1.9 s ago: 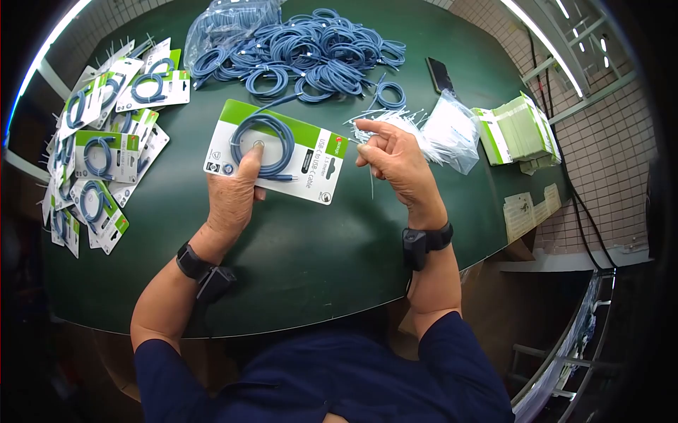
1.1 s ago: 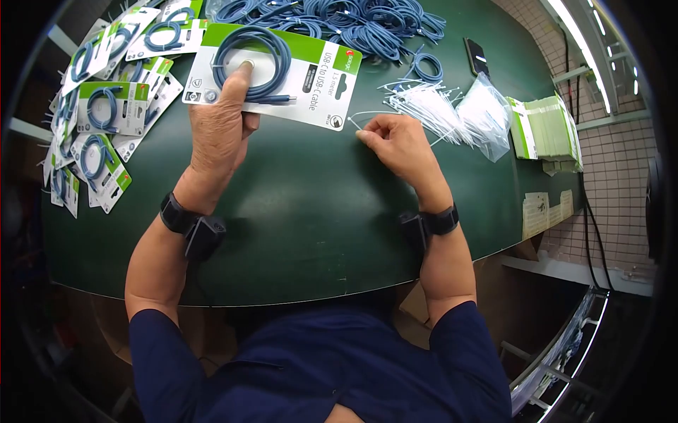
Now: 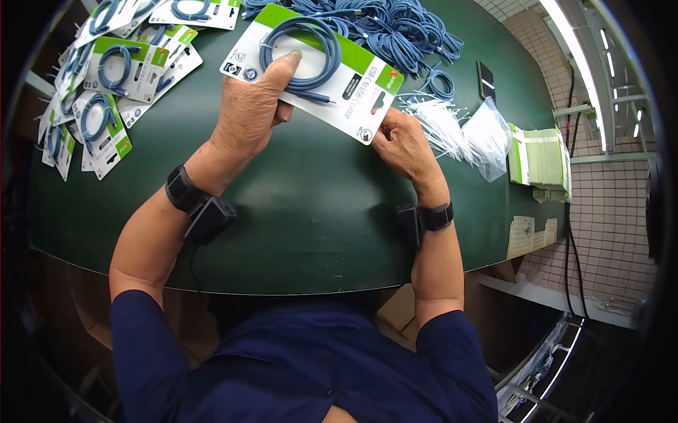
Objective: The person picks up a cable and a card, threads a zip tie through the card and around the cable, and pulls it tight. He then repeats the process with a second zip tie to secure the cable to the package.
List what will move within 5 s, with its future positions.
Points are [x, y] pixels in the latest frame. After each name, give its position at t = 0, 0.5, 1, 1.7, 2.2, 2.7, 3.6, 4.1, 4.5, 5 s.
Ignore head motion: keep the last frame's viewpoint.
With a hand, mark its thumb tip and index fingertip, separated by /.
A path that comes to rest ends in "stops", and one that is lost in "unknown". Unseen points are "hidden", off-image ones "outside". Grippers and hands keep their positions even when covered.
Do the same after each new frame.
green and white packaging card: [311, 74] [312, 73] [317, 71] [337, 132] [364, 188] [363, 192] [367, 226] stops
coiled blue cable: [300, 54] [299, 52] [300, 57] [357, 146] [406, 204] [413, 212] [421, 243] hidden hidden hidden
white zip tie: hidden hidden [441, 105] [445, 110] [419, 128] [413, 115] [405, 176] [402, 175] stops
left hand: [299, 55]/[301, 53] [296, 53]/[296, 51] [297, 60]/[294, 55] [340, 147]/[342, 127] [348, 186]/[368, 169] [344, 191]/[363, 175] [343, 214]/[367, 204] stops
right hand: [372, 132]/[381, 137] [368, 141]/[378, 143] [435, 107]/[427, 102] [441, 111]/[429, 105] [417, 130]/[415, 122] [417, 121]/[412, 110] [393, 179]/[413, 166] [390, 177]/[406, 167] [386, 180]/[400, 167] [379, 184]/[390, 177]

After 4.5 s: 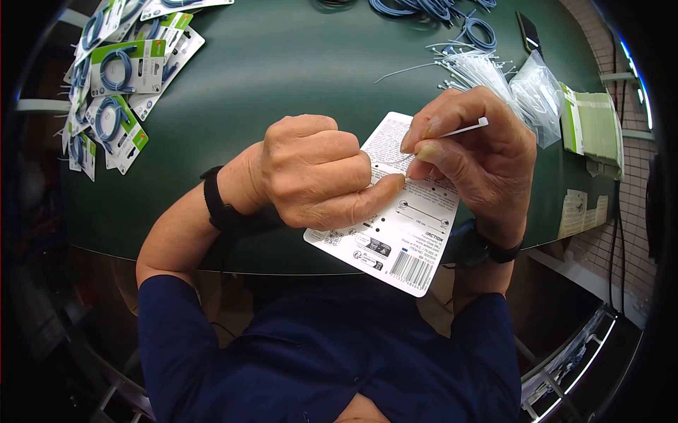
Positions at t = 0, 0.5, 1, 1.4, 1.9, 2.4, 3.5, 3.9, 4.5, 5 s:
green and white packaging card: [391, 205] [391, 205] [390, 203] [393, 202] [391, 173] [336, 43] [338, 53] [346, 52] [352, 49] [351, 49]
coiled blue cable: hidden hidden hidden [459, 228] [479, 197] [328, 41] [335, 52] [340, 53] [344, 53] [351, 54]
white zip tie: [432, 143] [428, 141] [430, 136] [413, 151] [425, 122] [325, 98] [337, 107] [337, 105] [347, 126] [346, 120]
left hand: [368, 189]/[395, 177] [371, 187]/[394, 175] [372, 182]/[391, 170] [368, 179]/[387, 172] [383, 163]/[406, 144] [323, 44]/[321, 37] [330, 55]/[328, 49] [336, 59]/[327, 45] [339, 53]/[328, 41] [333, 55]/[330, 41]
right hand: [410, 148]/[426, 130] [404, 152]/[416, 144] [407, 148]/[420, 139] [399, 158]/[409, 150] [441, 95]/[441, 67] [359, 117]/[367, 100] [357, 106]/[352, 101] [342, 113]/[346, 104] [349, 112]/[347, 109] [356, 107]/[347, 101]

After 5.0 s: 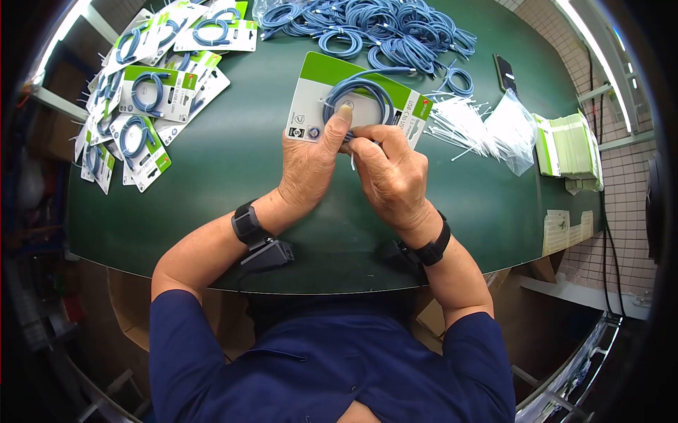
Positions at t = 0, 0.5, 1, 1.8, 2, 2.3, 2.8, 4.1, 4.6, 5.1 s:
green and white packaging card: [358, 105] [381, 80] [400, 19] [400, 46] [403, 52] [407, 64] [400, 69] [405, 68] [406, 70] [404, 62]
coiled blue cable: [358, 109] [377, 83] [398, 24] [397, 52] [399, 56] [404, 66] [399, 72] [409, 76] [408, 73] [400, 66]
white zip tie: [353, 159] [373, 151] [403, 111] [407, 138] [411, 129] [426, 79] [414, 82] [398, 107] [398, 103] [394, 95]
left hand: [346, 109]/[343, 98] [360, 87]/[358, 74] [382, 27]/[368, 8] [379, 53]/[370, 36] [382, 53]/[371, 36] [390, 70]/[389, 62] [387, 73]/[387, 67] [397, 82]/[395, 77] [395, 81]/[395, 81] [390, 68]/[388, 58]
right hand: [359, 149]/[355, 144] [371, 131]/[373, 123] [389, 86]/[401, 78] [377, 120]/[399, 111] [384, 110]/[410, 103] [409, 93]/[419, 83] [406, 102]/[403, 80] [409, 109]/[407, 95] [410, 103]/[409, 96] [479, 85]/[485, 76]

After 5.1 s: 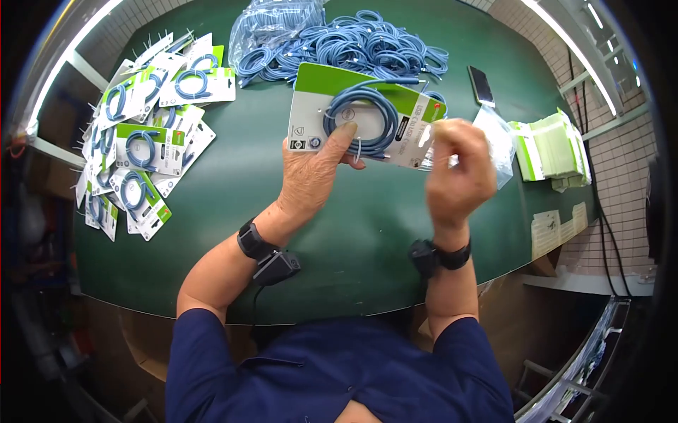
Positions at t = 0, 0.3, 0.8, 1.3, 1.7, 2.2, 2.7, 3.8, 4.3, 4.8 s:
green and white packaging card: [366, 116] [389, 134] [399, 149] [392, 153] [385, 150] [383, 150] [366, 127] [356, 172] stops
coiled blue cable: [361, 121] [380, 137] [392, 156] [384, 147] [377, 146] [373, 155] [359, 132] [355, 170] stops
white zip tie: [358, 150] [373, 170] [381, 183] [373, 175] [367, 172] hidden hidden [350, 184] stops
left hand: [352, 126]/[350, 113] [367, 143]/[362, 114] [378, 158]/[378, 135] [377, 152]/[370, 125] [373, 155]/[366, 129] [374, 167]/[370, 140] [358, 143]/[346, 116] [338, 168]/[352, 153] [335, 173]/[349, 162] [333, 171]/[343, 164]
right hand: [438, 128]/[442, 122] [428, 146]/[421, 133] [415, 170]/[402, 159] [433, 169]/[400, 150] [406, 170]/[381, 144] [417, 145]/[412, 125] [405, 131]/[410, 116] [368, 166]/[375, 157] [366, 172]/[374, 163] [364, 171]/[371, 164]

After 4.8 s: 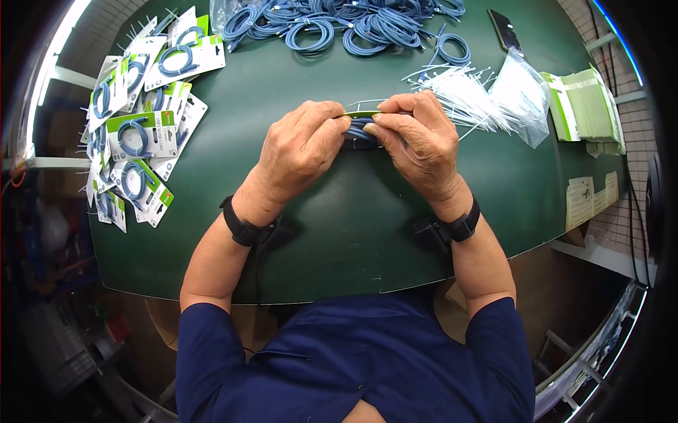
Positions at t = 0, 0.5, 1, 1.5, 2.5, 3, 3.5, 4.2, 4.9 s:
green and white packaging card: [361, 128] [374, 131] [390, 152] [394, 158] [403, 175] stops
coiled blue cable: [359, 130] [358, 132] [375, 157] [380, 164] [388, 179] stops
white zip tie: [354, 144] [362, 109] [377, 129] [382, 135] [391, 149] [390, 152] hidden hidden hidden
white zip tie: hidden hidden hidden [444, 94] [420, 120] [398, 123] [396, 123] [388, 147] [390, 177]
left hand: [335, 129]/[344, 120] [334, 132]/[340, 123] [355, 152]/[359, 145] [357, 157]/[365, 150] [368, 173]/[375, 167] [370, 176]/[374, 169] [368, 177]/[376, 167] [369, 173]/[376, 166] [371, 176]/[379, 171]
right hand: [372, 128]/[380, 118] [425, 99]/[431, 88] [443, 108]/[444, 105] [447, 95]/[448, 94] [418, 95]/[413, 105] [398, 108]/[398, 115] [393, 111]/[393, 114] [383, 137]/[383, 135] [393, 137]/[392, 137]

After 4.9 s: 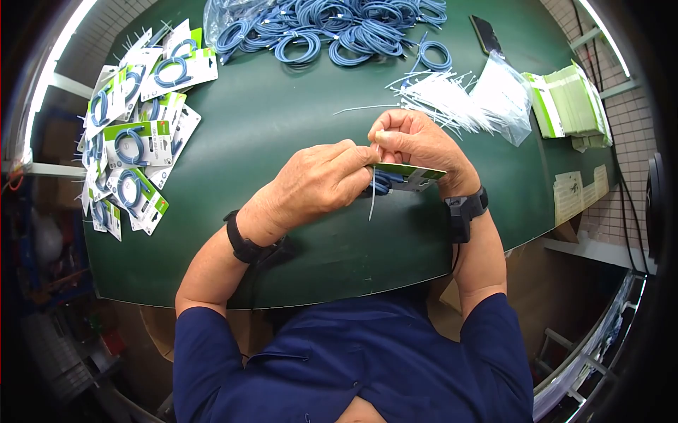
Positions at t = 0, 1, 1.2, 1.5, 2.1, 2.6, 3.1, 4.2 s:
green and white packaging card: [389, 178] [350, 169] [350, 167] [352, 172] [357, 178] [359, 182] [361, 185] [351, 179]
coiled blue cable: [376, 183] [344, 170] [345, 166] [347, 172] [352, 177] [354, 182] [355, 184] [348, 181]
white zip tie: hidden [357, 190] [360, 186] [361, 193] [363, 197] [367, 202] [369, 205] [359, 199]
white zip tie: [374, 178] [341, 124] [343, 119] [346, 129] [348, 143] [347, 142] [350, 143] [333, 159]
left hand: [357, 178]/[363, 172] [334, 152]/[334, 144] [334, 152]/[334, 143] [335, 155]/[338, 147] [339, 161]/[342, 153] [343, 168]/[344, 160] [348, 171]/[346, 165] [346, 163]/[348, 152]
right hand: [375, 140]/[375, 141] [355, 154]/[353, 145] [355, 155]/[356, 144] [350, 139]/[355, 130] [349, 137]/[354, 135] [345, 133]/[350, 130] [347, 131]/[352, 128] [347, 158]/[331, 147]

